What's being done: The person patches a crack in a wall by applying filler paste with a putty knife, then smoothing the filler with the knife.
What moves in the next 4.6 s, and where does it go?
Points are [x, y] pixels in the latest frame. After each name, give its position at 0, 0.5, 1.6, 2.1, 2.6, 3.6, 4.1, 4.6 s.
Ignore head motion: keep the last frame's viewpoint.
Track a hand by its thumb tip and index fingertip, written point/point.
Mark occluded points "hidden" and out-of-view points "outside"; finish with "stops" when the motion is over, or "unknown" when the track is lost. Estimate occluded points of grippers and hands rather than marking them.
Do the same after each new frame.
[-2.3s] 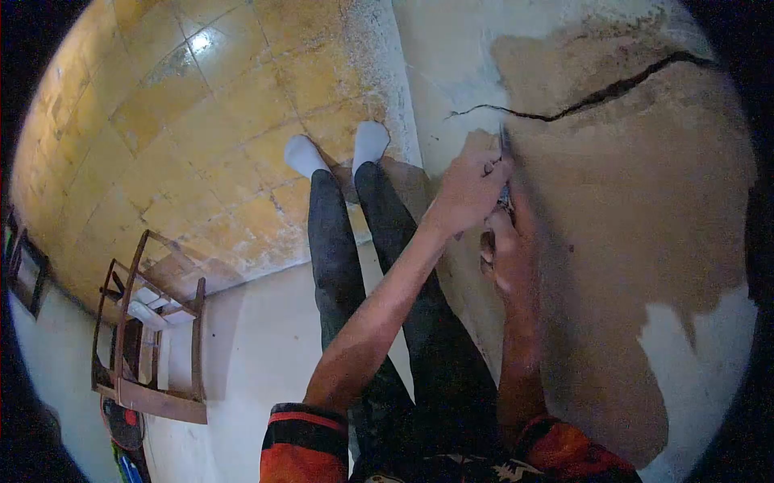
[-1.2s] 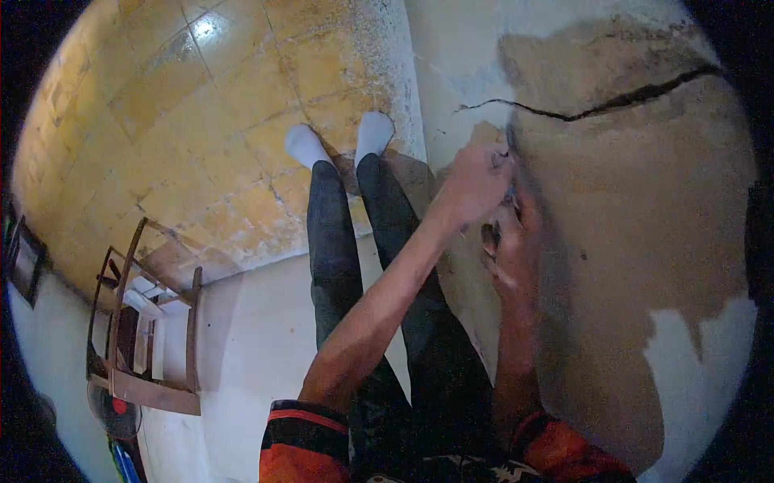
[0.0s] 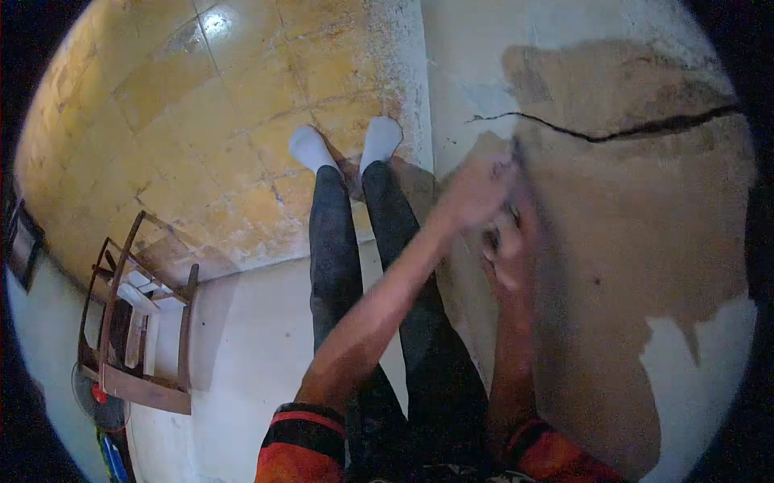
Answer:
putty knife with dark handle: [509, 203] [514, 204] [510, 200] [512, 200] [508, 199] [485, 169] [479, 167] [437, 187]
left hand: [513, 169]/[504, 175] [517, 172]/[507, 176] [510, 166]/[503, 171] [513, 168]/[504, 174] [511, 170]/[500, 177] [497, 151]/[486, 159] [488, 149]/[481, 155] [440, 168]/[433, 166]
right hand: [496, 207]/[504, 179] [496, 210]/[508, 179] [496, 201]/[507, 171] [496, 205]/[503, 175] [495, 199]/[505, 169] [480, 186]/[489, 162] [477, 175]/[484, 150] [435, 190]/[439, 176]

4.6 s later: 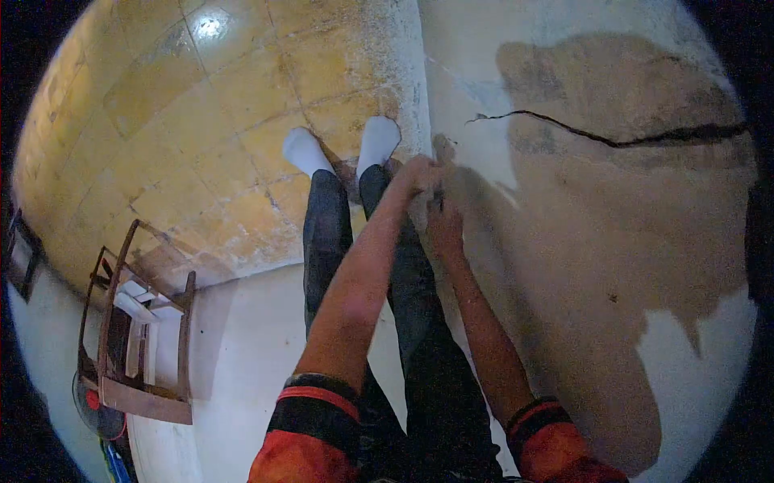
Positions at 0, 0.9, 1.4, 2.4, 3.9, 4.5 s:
putty knife with dark handle: [438, 191] [502, 187] [521, 185] [498, 154] [512, 165] [533, 187]
left hand: [440, 170]/[433, 168] [450, 132]/[435, 104] [550, 208]/[535, 164] [536, 150]/[509, 151] [553, 161]/[519, 165] [583, 164]/[542, 182]
right hand: [436, 194]/[440, 179] [504, 209]/[500, 163] [507, 197]/[495, 175] [478, 126]/[489, 120] [477, 138]/[497, 126] [490, 168]/[490, 166]

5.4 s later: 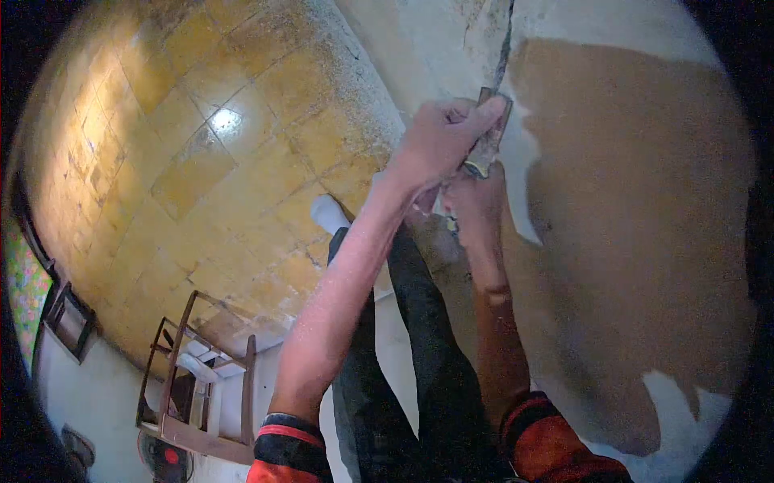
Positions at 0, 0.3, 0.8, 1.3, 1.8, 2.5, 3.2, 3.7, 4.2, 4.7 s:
putty knife with dark handle: [479, 162] [474, 188] [481, 200] [494, 193] [502, 199] [515, 202] [507, 192] [517, 177] [519, 144] [538, 160]
piece of reddish sandpaper: [424, 200] [430, 220] hidden hidden hidden hidden hidden hidden hidden hidden
left hand: [500, 113]/[484, 147] [494, 124]/[482, 159] [497, 186]/[504, 123] [509, 173]/[518, 108] [510, 168]/[515, 101] [532, 146]/[533, 74] [528, 133]/[525, 68] [541, 124]/[532, 56] [537, 81]/[526, 30] [569, 88]/[551, 12]
right hand: [451, 165]/[455, 165] [448, 221]/[457, 202] [465, 222]/[483, 185] [474, 217]/[487, 185] [488, 221]/[491, 185] [497, 221]/[498, 181] [492, 207]/[499, 166] [503, 214]/[527, 164] [506, 163]/[514, 118] [529, 180]/[526, 137]

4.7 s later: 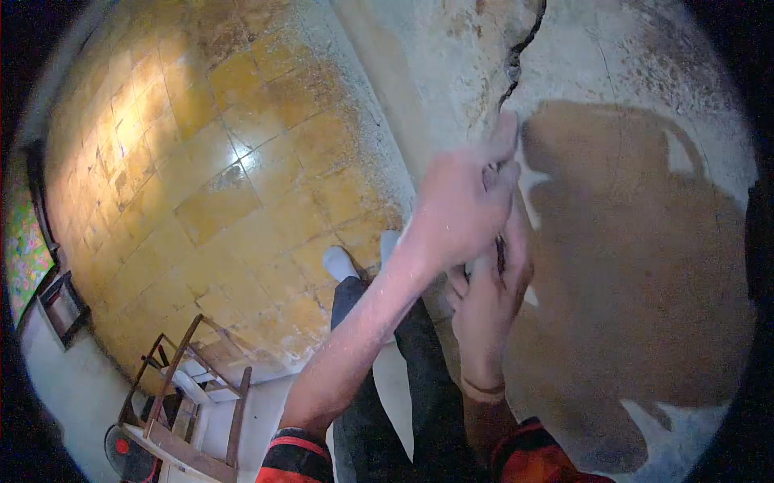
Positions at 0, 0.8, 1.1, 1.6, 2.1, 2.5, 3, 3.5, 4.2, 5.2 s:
putty knife with dark handle: [498, 223] [505, 213] [526, 241] [531, 221] [537, 185] [581, 248] [564, 237] [553, 173] [624, 214] [607, 27]
left hand: [517, 182]/[514, 132] [523, 165]/[514, 111] [544, 180]/[538, 122] [559, 164]/[546, 104] [563, 122]/[546, 64] [579, 143]/[573, 83] [583, 159]/[567, 83] [574, 118]/[558, 48] [621, 98]/[598, 19] outside
right hand: [490, 234]/[496, 209] [498, 217]/[505, 184] [512, 241]/[523, 205] [516, 238]/[530, 193] [536, 210]/[542, 164] [535, 198]/[550, 145] [544, 242]/[553, 185] [552, 207]/[559, 157] [599, 194]/[600, 123] [637, 72]/[605, 33]

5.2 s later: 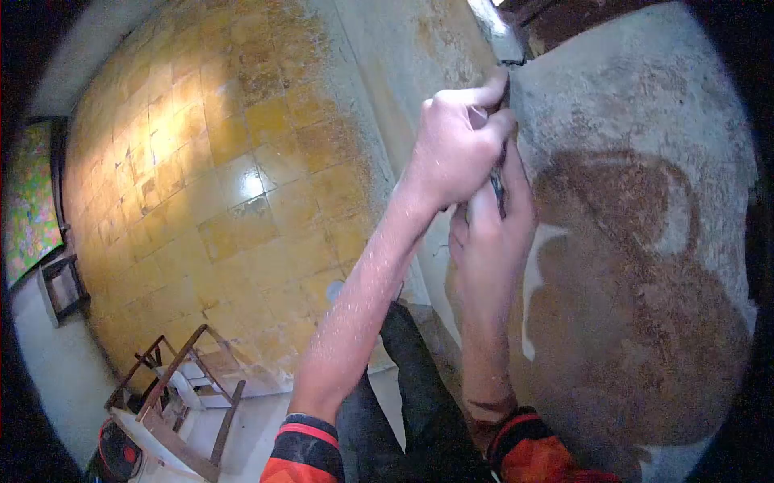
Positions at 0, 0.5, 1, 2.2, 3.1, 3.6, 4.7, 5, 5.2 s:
putty knife with dark handle: [495, 171] [510, 288] [503, 278] [510, 293] [482, 282] [476, 307] [464, 286] [465, 287] [469, 292]
left hand: [514, 136]/[511, 101] [526, 231]/[528, 177] [521, 245]/[522, 197] [531, 251]/[526, 199] [501, 246]/[492, 219] [495, 260]/[488, 229] [479, 248]/[475, 229] [481, 252]/[476, 240] [480, 260]/[476, 247]
right hand: [490, 201]/[501, 168] [494, 284]/[516, 253] [488, 297]/[510, 258] [503, 301]/[518, 265] [473, 293]/[490, 264] [460, 303]/[476, 277] [455, 294]/[465, 274] [453, 296]/[460, 277] [447, 307]/[465, 281]

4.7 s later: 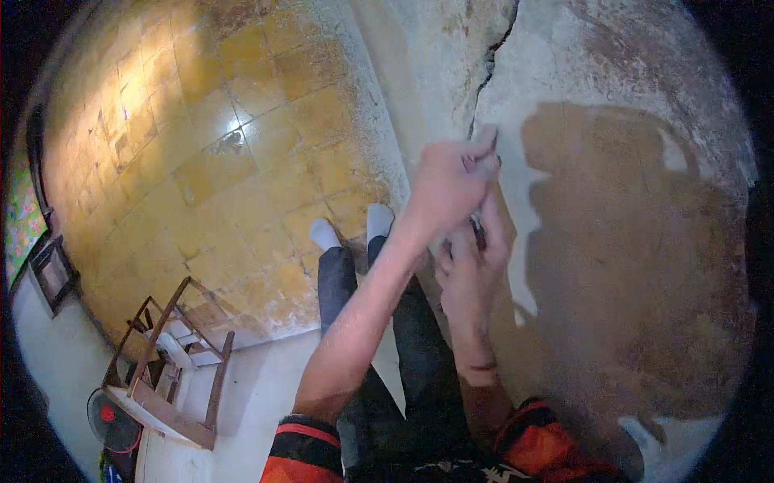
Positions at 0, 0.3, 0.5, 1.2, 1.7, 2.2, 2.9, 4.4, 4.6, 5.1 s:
putty knife with dark handle: [476, 215] [476, 217] [481, 224] [473, 220] [404, 257] [404, 294] [439, 309] [422, 337] [419, 341] [413, 350]
piece of reddish sandpaper: hidden hidden hidden hidden [383, 293] [379, 316] [476, 179] [471, 151] [515, 87] [517, 101]
left hand: [497, 164]/[491, 141] [500, 170]/[491, 156] [498, 181]/[491, 166] [490, 166]/[484, 144] [392, 238]/[383, 207] [382, 321]/[385, 313] [486, 174]/[477, 146] [480, 146]/[473, 127] [513, 109]/[502, 84] [499, 124]/[492, 99]
right hand: [467, 224]/[477, 200] [461, 227]/[469, 204] [453, 242]/[475, 209] [455, 219]/[470, 198] [404, 277]/[406, 259] [390, 317]/[397, 293] [423, 318]/[431, 311] [404, 343]/[410, 333] [403, 345]/[411, 334] [390, 356]/[398, 336]

